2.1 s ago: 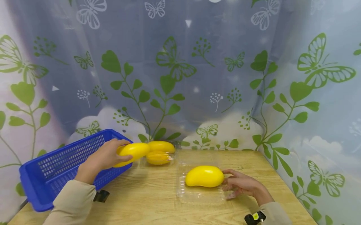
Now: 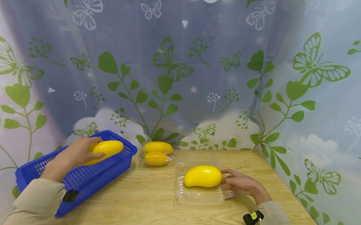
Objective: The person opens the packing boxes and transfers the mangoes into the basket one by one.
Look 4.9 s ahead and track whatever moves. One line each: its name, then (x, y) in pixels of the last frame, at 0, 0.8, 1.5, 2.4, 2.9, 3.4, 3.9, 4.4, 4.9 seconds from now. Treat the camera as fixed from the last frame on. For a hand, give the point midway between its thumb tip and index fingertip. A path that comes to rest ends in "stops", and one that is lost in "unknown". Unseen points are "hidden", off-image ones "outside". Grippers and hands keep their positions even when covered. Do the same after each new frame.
yellow mango: (103, 152) (97, 150) (92, 150) (89, 150) (89, 150) (89, 149) (89, 147) stops
left hand: (108, 147) (102, 145) (96, 146) (93, 146) (94, 146) (94, 144) (94, 142) (96, 142) (97, 143)

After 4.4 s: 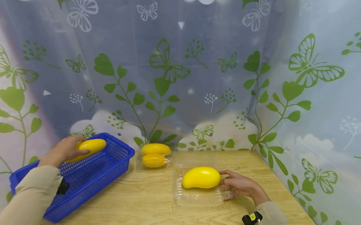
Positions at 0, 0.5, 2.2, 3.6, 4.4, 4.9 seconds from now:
yellow mango: (87, 149) (88, 150) (85, 156) (83, 161) (82, 163) (84, 164)
left hand: (92, 144) (94, 145) (90, 150) (90, 155) (90, 158) (90, 158)

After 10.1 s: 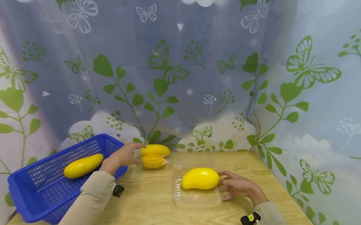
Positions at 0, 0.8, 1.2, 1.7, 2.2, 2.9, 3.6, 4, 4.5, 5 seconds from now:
left hand: (147, 153) (164, 156) (171, 156) (180, 159) (186, 164) (192, 167) (197, 169) (201, 168) (204, 170) (204, 171)

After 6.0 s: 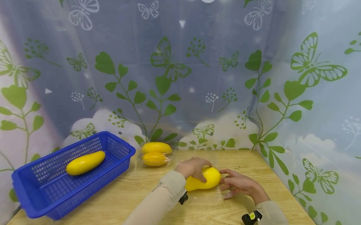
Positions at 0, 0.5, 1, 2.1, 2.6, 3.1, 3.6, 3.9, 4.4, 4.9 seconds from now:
yellow mango: (202, 179) (203, 180) (203, 180) (204, 179) (204, 177) (204, 174) (201, 172) (198, 172) (195, 170) (191, 168)
left hand: (208, 171) (209, 172) (209, 172) (211, 172) (211, 169) (210, 166) (208, 165) (205, 164) (202, 163) (198, 161)

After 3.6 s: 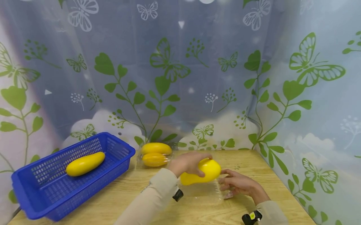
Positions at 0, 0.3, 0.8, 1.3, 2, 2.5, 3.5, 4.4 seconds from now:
yellow mango: (201, 173) (198, 172) (195, 170) (191, 169) (184, 167) (178, 165) (168, 162) (159, 160)
left hand: (207, 165) (205, 164) (202, 163) (198, 161) (192, 158) (186, 156) (177, 152) (166, 149)

